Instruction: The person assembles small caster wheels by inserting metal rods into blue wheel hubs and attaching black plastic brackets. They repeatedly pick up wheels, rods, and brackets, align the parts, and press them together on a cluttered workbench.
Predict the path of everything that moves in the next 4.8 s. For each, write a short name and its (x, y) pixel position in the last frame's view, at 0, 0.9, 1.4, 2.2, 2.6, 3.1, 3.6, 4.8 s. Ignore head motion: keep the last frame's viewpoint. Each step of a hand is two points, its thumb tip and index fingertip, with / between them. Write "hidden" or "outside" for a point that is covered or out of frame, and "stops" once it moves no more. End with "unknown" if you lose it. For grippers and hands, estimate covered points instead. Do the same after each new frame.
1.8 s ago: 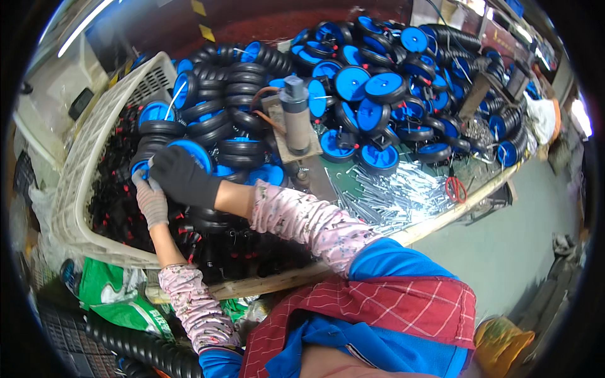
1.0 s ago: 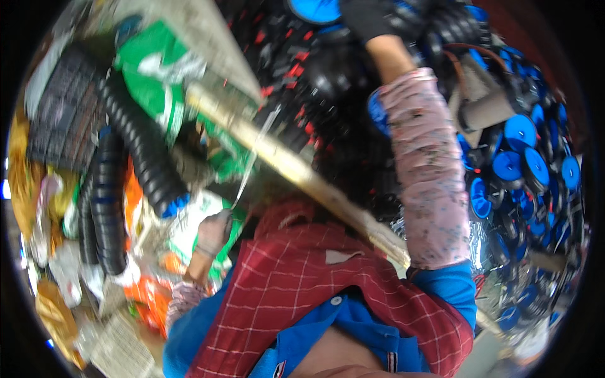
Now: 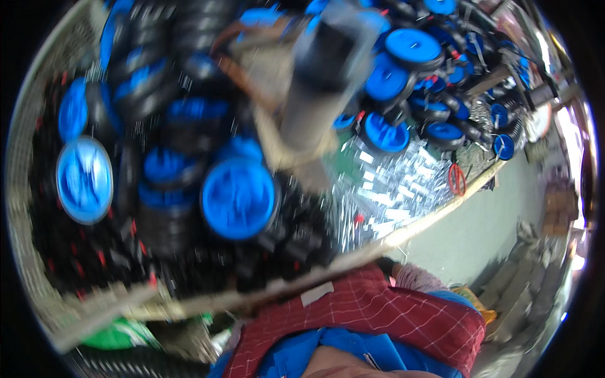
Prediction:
blue wheel with black tire: (238, 198) (238, 198) (240, 194) (320, 245) (402, 172) (352, 158) (351, 137) (340, 138)
metal axle rod: hidden hidden hidden (331, 247) (378, 198) (349, 146) (336, 133) (312, 146)
black bracket with red tab: hidden hidden hidden hidden (303, 240) (338, 217) (287, 170) (290, 162)
left hand: (236, 287)/(231, 281) (240, 322)/(245, 311) (242, 234)/(240, 213) (314, 264)/(289, 224) (313, 256)/(295, 228) (341, 240)/(332, 214) (308, 165)/(289, 163) (311, 154)/(293, 160)
right hand: (369, 259)/(374, 259) (384, 244)/(381, 240) (376, 177)/(380, 171) (344, 290)/(325, 226) (410, 200)/(409, 174) (384, 172)/(363, 153) (357, 150)/(360, 136) (329, 161)/(340, 139)

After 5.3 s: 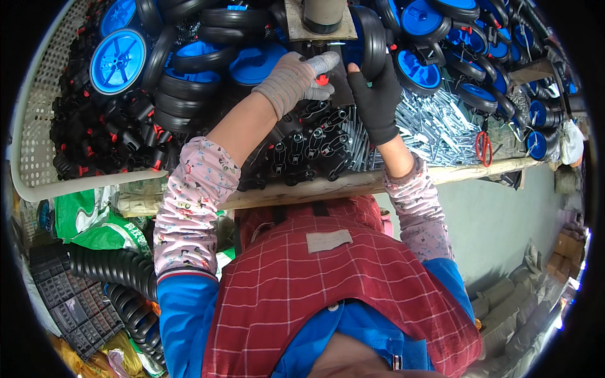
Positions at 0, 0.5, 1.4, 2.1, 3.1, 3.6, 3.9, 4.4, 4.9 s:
blue wheel with black tire: (365, 43) (346, 58) hidden hidden hidden hidden hidden hidden hidden
blue wheel with black tire: (257, 66) (257, 66) (257, 69) (278, 120) (312, 135) (311, 135) (322, 118) (356, 113) (366, 140)
blue wheel with bracket attached: (418, 71) (418, 71) (418, 71) (418, 71) (441, 91) (455, 99) stops
metal axle rod: (336, 43) (299, 58) hidden hidden hidden hidden hidden hidden hidden
metal axle rod: hidden hidden hidden hidden hidden hidden hidden (395, 101) (379, 74)
left hand: (337, 56)/(323, 67) (336, 62)/(328, 70) (282, 45)/(276, 33) (243, 120)/(246, 96) (285, 134)/(285, 107) (282, 133)/(286, 107) (293, 118)/(299, 97) (332, 108)/(332, 98) (339, 125)/(352, 124)
right hand: (346, 66)/(369, 49) (331, 77)/(354, 53) (485, 18)/(477, 6) (422, 98)/(427, 94) (397, 82)/(397, 75) (407, 64)/(405, 56) (381, 80)/(385, 74) (403, 92)/(403, 76) (375, 189)/(368, 142)

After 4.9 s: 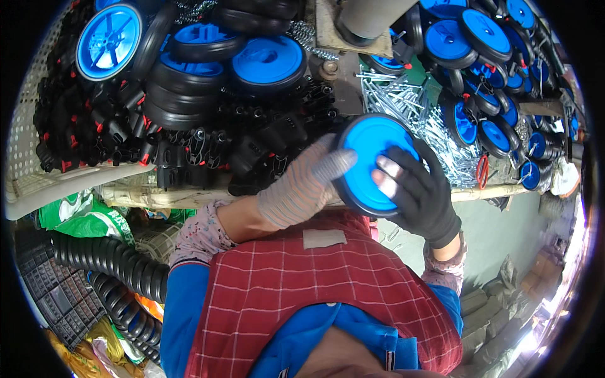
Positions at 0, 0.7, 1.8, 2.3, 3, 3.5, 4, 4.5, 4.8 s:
blue wheel with black tire: (376, 164) (389, 72) (372, 69) hidden hidden hidden hidden hidden hidden
blue wheel with black tire: (268, 63) (268, 63) (268, 63) (279, 59) (304, 126) (330, 128) (398, 112) (393, 80) (394, 78)
metal axle rod: (401, 95) (383, 58) (319, 59) hidden hidden hidden hidden hidden hidden
metal axle rod: hidden hidden hidden hidden (323, 115) (367, 107) (396, 104) (379, 72) (378, 70)
black bracket with red tab: hidden (367, 127) (339, 72) hidden hidden hidden hidden hidden hidden
black bracket with red tab: hidden hidden hidden hidden hidden hidden (251, 148) (327, 68) (338, 73)
left hand: (356, 152)/(365, 145) (358, 143)/(342, 107) (319, 90)/(306, 75) (262, 81)/(272, 47) (286, 148)/(298, 149) (307, 109)/(318, 87) (255, 172)/(247, 132) (353, 82)/(321, 57) (368, 93)/(337, 70)
right hand: (377, 215)/(379, 169) (411, 91)/(399, 79) (360, 83)/(382, 67) (421, 92)/(421, 85) (332, 123)/(329, 116) (341, 176)/(332, 87) (424, 130)/(414, 112) (400, 102)/(408, 91) (413, 90)/(403, 92)

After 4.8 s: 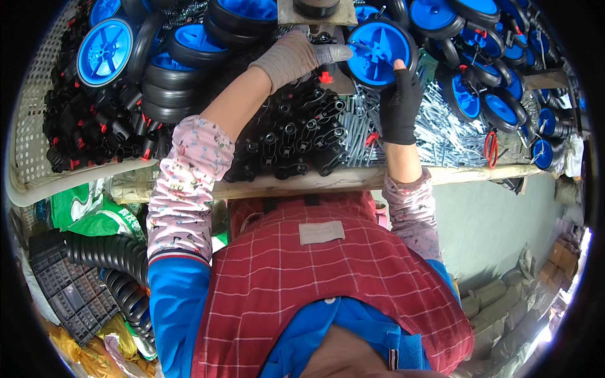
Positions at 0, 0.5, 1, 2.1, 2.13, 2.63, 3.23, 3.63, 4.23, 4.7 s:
blue wheel with black tire: (380, 53) (379, 51) (367, 43) (337, 48) (337, 47) (396, 53) (403, 88) (489, 28) hidden hidden
blue wheel with black tire: (246, 11) (246, 11) (246, 11) (246, 11) (246, 11) (246, 11) (246, 11) (246, 11) (244, 5) outside
metal axle rod: (362, 47) (353, 44) (336, 44) hidden hidden (371, 46) (352, 89) hidden hidden hidden
black bracket with red tab: (321, 55) (315, 52) (316, 51) (294, 45) (295, 44) (346, 48) (363, 93) hidden hidden hidden
left hand: (352, 70)/(321, 53) (338, 52)/(315, 59) (339, 49)/(312, 54) (273, 50)/(271, 29) (276, 53)/(269, 34) (349, 89)/(325, 44) (376, 120)/(353, 56) (279, 69)/(278, 37) (259, 42)/(249, 21) (250, 22)/(248, 10)
right hand: (400, 62)/(391, 67) (390, 58)/(388, 55) (358, 53)/(372, 42) (323, 33)/(338, 30) (327, 29)/(341, 27) (414, 63)/(410, 55) (403, 113)/(421, 92) (498, 34)/(487, 21) (381, 64)/(381, 59) (387, 64)/(391, 56)

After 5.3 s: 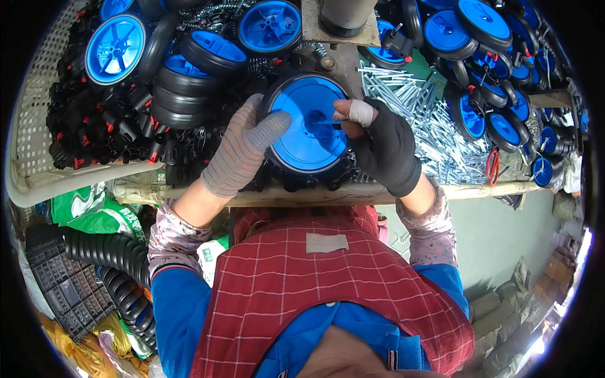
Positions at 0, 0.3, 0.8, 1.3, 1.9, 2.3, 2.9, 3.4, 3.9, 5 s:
blue wheel with black tire: (307, 124) (316, 152) (413, 110) (398, 79) (364, 69) (368, 59) hidden hidden hidden hidden
blue wheel with black tire: (270, 27) (270, 27) (270, 27) (270, 27) (270, 27) (271, 25) (280, 65) (309, 102) (379, 151) (379, 62)
metal axle rod: (331, 122) (359, 120) (390, 118) (360, 60) (314, 53) (322, 58) hidden hidden hidden hidden
metal axle rod: hidden hidden hidden hidden hidden hidden hidden (321, 101) hidden (367, 49)
black bracket with red tab: hidden hidden (304, 60) (321, 66) (330, 67) (336, 70) hidden hidden hidden hidden
black bracket with red tab: hidden hidden hidden hidden hidden hidden hidden hidden (313, 95) (367, 106)
left hand: (286, 114)/(290, 97) (307, 136)/(327, 125) (269, 77)/(294, 66) (331, 73)/(325, 69) (336, 77)/(331, 71) (293, 64)/(290, 49) (268, 66)/(247, 40) (291, 93)/(290, 89) (341, 146)/(353, 134) (364, 118)/(350, 89)
right hand: (347, 123)/(338, 101) (343, 225)/(327, 138) (429, 133)/(428, 114) (404, 91)/(402, 82) (350, 80)/(375, 59) (375, 62)/(389, 46) (414, 98)/(411, 91) (341, 112)/(333, 102) (385, 185)/(399, 147) (393, 70)/(385, 63)

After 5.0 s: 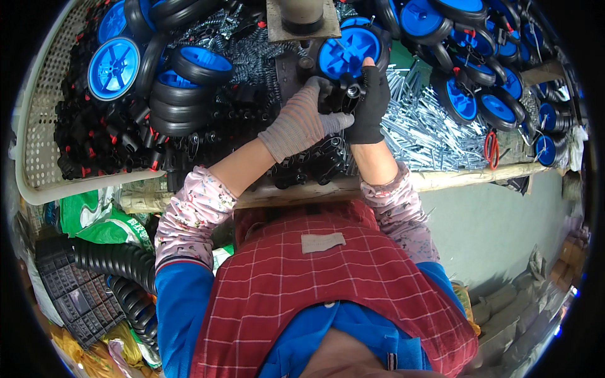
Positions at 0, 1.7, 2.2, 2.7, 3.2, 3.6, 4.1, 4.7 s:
blue wheel with black tire: (202, 64) (249, 81) (291, 99) (275, 93) (371, 79) (358, 57) (369, 63) (341, 56)
metal axle rod: hidden hidden (414, 72) (387, 84) (349, 103) (347, 57) (340, 57) (293, 55)
black bracket with red tab: hidden hidden hidden hidden (303, 106) (351, 108) (304, 63) (316, 63)
left hand: (346, 110)/(331, 86) (240, 83)/(223, 66) (268, 96)/(281, 84) (252, 77)/(278, 69) (303, 120)/(296, 97) (356, 131)/(339, 95) (326, 66)/(312, 69) (258, 109)/(250, 77)
right hand: (369, 61)/(362, 56) (417, 19)/(410, 18) (415, 75)/(412, 67) (308, 107)/(281, 71) (389, 97)/(396, 77) (377, 70)/(370, 62) (372, 70)/(377, 66) (335, 67)/(353, 50)

